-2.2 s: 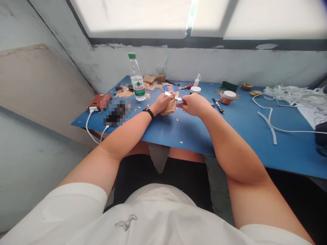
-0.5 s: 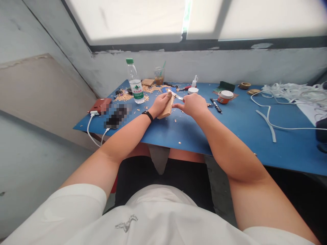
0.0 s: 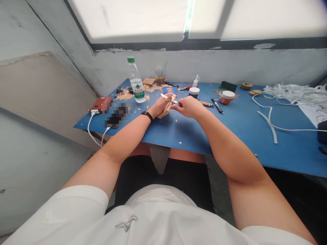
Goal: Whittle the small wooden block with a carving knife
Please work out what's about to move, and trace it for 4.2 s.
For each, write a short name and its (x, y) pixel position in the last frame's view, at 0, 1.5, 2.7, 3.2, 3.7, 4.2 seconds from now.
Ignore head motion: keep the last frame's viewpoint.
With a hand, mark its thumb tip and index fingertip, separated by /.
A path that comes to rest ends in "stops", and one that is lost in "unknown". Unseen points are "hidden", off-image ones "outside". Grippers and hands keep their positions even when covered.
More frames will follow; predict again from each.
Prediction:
left hand: (176, 92)/(174, 100) (173, 92)/(171, 99) (174, 90)/(168, 99) (175, 88)/(168, 100) (171, 84)/(165, 98) (174, 88)/(172, 100)
right hand: (170, 106)/(179, 111) (170, 105)/(175, 106) (171, 104)/(180, 106) (171, 105)/(181, 106) (167, 101)/(181, 106) (170, 103)/(173, 105)

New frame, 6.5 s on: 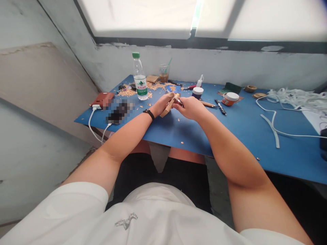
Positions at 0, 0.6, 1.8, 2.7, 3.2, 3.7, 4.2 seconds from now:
right hand: (173, 105)/(178, 106) (174, 104)/(181, 105) (174, 104)/(185, 106) (174, 101)/(180, 103) (174, 103)/(179, 104) (173, 102)/(182, 103) (173, 101)/(183, 104)

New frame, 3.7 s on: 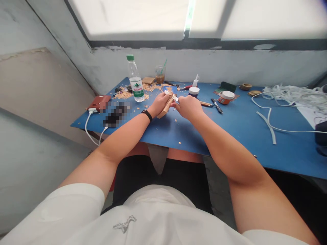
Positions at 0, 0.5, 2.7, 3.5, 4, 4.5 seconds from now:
right hand: (170, 103)/(179, 104) (170, 101)/(180, 104) (167, 105)/(172, 106) (168, 103)/(175, 106) (168, 103)/(182, 106) (169, 103)/(176, 106)

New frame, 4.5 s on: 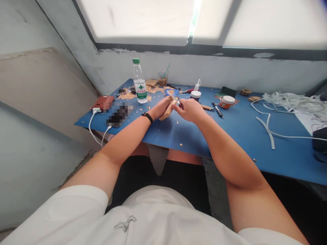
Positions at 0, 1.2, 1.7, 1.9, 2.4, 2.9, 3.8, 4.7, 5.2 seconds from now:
right hand: (171, 105)/(178, 109) (170, 107)/(179, 109) (172, 109)/(176, 111) (172, 109)/(176, 111) (173, 108)/(181, 112) (171, 110)/(175, 114) (171, 109)/(181, 111) (170, 110)/(175, 113) (167, 111)/(176, 112)

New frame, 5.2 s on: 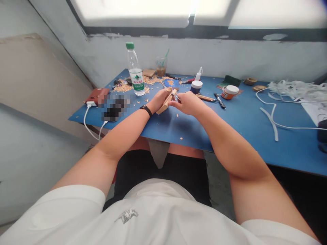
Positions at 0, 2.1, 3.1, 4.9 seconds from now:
left hand: (178, 82)/(173, 95) (175, 88)/(171, 96) (175, 88)/(170, 97) unknown

